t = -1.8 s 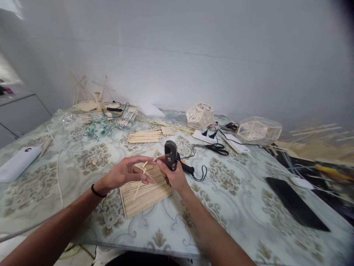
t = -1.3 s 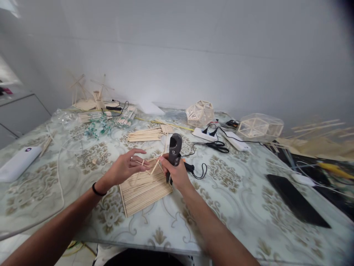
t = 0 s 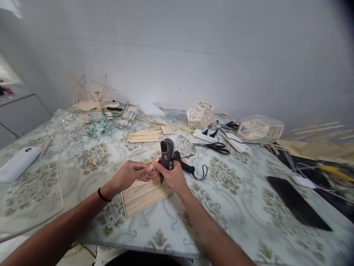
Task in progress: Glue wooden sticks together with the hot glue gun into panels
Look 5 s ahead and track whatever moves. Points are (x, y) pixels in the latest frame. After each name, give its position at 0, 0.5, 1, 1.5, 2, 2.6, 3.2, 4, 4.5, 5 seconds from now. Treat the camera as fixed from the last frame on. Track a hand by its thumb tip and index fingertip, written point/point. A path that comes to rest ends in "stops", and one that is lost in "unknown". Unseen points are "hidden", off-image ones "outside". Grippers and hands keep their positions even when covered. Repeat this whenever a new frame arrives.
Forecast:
dark gray hand cutters: (167, 157) (167, 156) (164, 165) (163, 168) (168, 158) (173, 155) (171, 157) stops
thin wooden stick: (152, 169) (153, 169) (152, 174) (150, 176) (149, 172) (141, 169) (142, 171) hidden hidden hidden
left hand: (153, 169)/(154, 174) (155, 170)/(155, 175) (152, 176)/(153, 181) (153, 179)/(152, 187) (149, 175)/(147, 182) (138, 164)/(137, 166) (139, 168)/(138, 170) (138, 170)/(139, 171) (137, 171)/(136, 172) (135, 163)/(135, 166)
right hand: (153, 162)/(154, 167) (154, 160)/(156, 170) (166, 164)/(161, 157) (164, 163)/(161, 163) (166, 160)/(168, 166) (167, 156)/(172, 164) (166, 158)/(168, 164) (164, 159)/(169, 166) stops

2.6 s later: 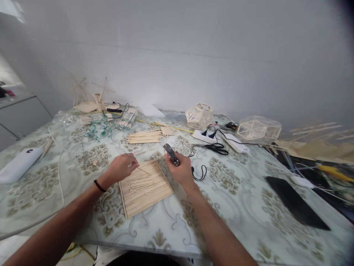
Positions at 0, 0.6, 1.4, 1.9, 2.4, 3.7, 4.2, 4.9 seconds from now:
dark gray hand cutters: (172, 156) (170, 157) (168, 158) (167, 159) (169, 159) (167, 161) (160, 161) (165, 157)
thin wooden stick: hidden hidden hidden hidden (145, 159) (149, 164) (150, 164) (151, 169)
left hand: (137, 165)/(137, 167) (139, 169)/(138, 171) (138, 171)/(139, 172) (136, 172)/(135, 173) (135, 164)/(135, 167) (137, 167)/(138, 170) (147, 169)/(143, 174) (151, 172)/(153, 180)
right hand: (166, 157)/(172, 165) (165, 159)/(168, 165) (163, 160)/(168, 167) (162, 160)/(166, 167) (162, 159)/(168, 168) (159, 162)/(164, 170) (150, 165)/(150, 168) (151, 163)/(152, 165)

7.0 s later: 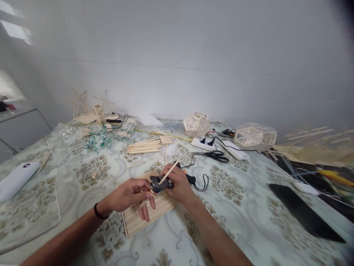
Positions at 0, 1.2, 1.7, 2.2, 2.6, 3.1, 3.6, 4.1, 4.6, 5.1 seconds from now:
dark gray hand cutters: (161, 184) (155, 183) (153, 186) (174, 169) (176, 166) (166, 169) (172, 166) (171, 167) (167, 168) (165, 167)
thin wooden stick: (167, 174) (151, 184) (147, 193) (146, 197) (158, 181) (152, 179) (156, 173) (154, 177) (153, 177) (146, 167)
left hand: (153, 195)/(152, 200) (147, 194)/(153, 172) (148, 201)/(155, 178) (150, 200)/(158, 181) (150, 188)/(148, 177) (151, 183)/(150, 186) (152, 180)/(154, 184) (153, 182)/(154, 190) (152, 183)/(155, 189) (144, 174)/(147, 178)
right hand: (165, 183)/(160, 180) (157, 187)/(157, 186) (157, 188)/(155, 186) (158, 174)/(155, 177) (161, 170)/(163, 177) (151, 176)/(152, 181) (156, 171)/(157, 177) (155, 173)/(155, 175) (153, 175)/(154, 179) (164, 170)/(163, 168)

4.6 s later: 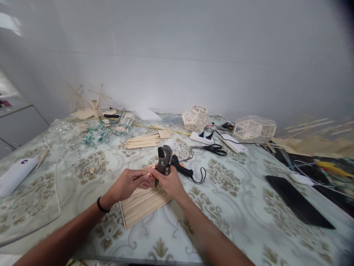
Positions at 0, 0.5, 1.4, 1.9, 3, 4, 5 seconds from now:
dark gray hand cutters: (164, 162) (162, 161) (153, 163) (152, 164) (166, 158) (164, 160) (160, 162)
thin wooden stick: (150, 171) (143, 162) (141, 167) (141, 167) (133, 172) hidden hidden
thin wooden stick: hidden hidden hidden hidden hidden (131, 157) (150, 171)
left hand: (149, 177)/(152, 182) (141, 168)/(144, 173) (141, 170)/(144, 169) (140, 170)/(143, 169) (138, 171)/(141, 173) (125, 160)/(127, 162) (150, 176)/(151, 180)
right hand: (149, 169)/(151, 173) (162, 164)/(160, 162) (157, 169)/(157, 162) (156, 170)/(158, 167) (162, 161)/(161, 170) (160, 163)/(160, 171) (150, 170)/(151, 167)

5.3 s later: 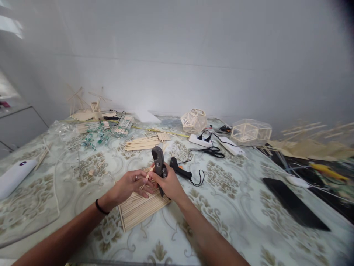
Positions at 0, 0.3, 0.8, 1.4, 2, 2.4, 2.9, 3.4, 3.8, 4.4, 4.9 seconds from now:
dark gray hand cutters: (159, 164) (163, 162) (162, 163) (163, 168) (157, 174) (158, 169) (152, 173) (145, 179) (145, 179) (160, 169) (166, 164)
thin wooden stick: (149, 174) (152, 171) (151, 171) (151, 164) (162, 163) (155, 167) (149, 172) (143, 175) (143, 175) (154, 170) (161, 164)
left hand: (150, 178)/(151, 182) (151, 180)/(152, 182) (151, 179)/(151, 181) (146, 178)/(148, 181) (148, 184)/(149, 188) (143, 177)/(142, 184) (140, 177)/(144, 167) (143, 188)/(148, 167) (143, 188)/(148, 168) (138, 174)/(140, 170) (136, 180)/(137, 178)
right hand: (149, 172)/(151, 168) (152, 168)/(153, 169) (151, 169)/(152, 170) (166, 172)/(160, 163) (161, 176)/(156, 173) (159, 172)/(160, 172) (154, 178)/(156, 177) (148, 184)/(146, 178) (149, 185)/(147, 179) (159, 172)/(165, 176) (163, 167)/(169, 172)

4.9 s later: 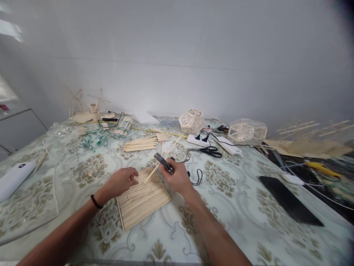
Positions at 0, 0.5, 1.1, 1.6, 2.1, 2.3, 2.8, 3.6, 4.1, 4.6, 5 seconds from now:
bunch of short wooden sticks: (136, 190) (136, 190) (137, 190) (137, 186) (137, 183) (136, 180) (134, 171) (136, 167) stops
left hand: (135, 180)/(137, 178) (140, 184)/(139, 181) (139, 190)/(142, 185) (138, 188)/(138, 187) (139, 180)/(138, 186) (138, 176)/(138, 183) (138, 164)/(140, 168) (138, 166)/(139, 167) (141, 170)/(144, 175) (140, 168)/(139, 173) (138, 167)/(140, 171)

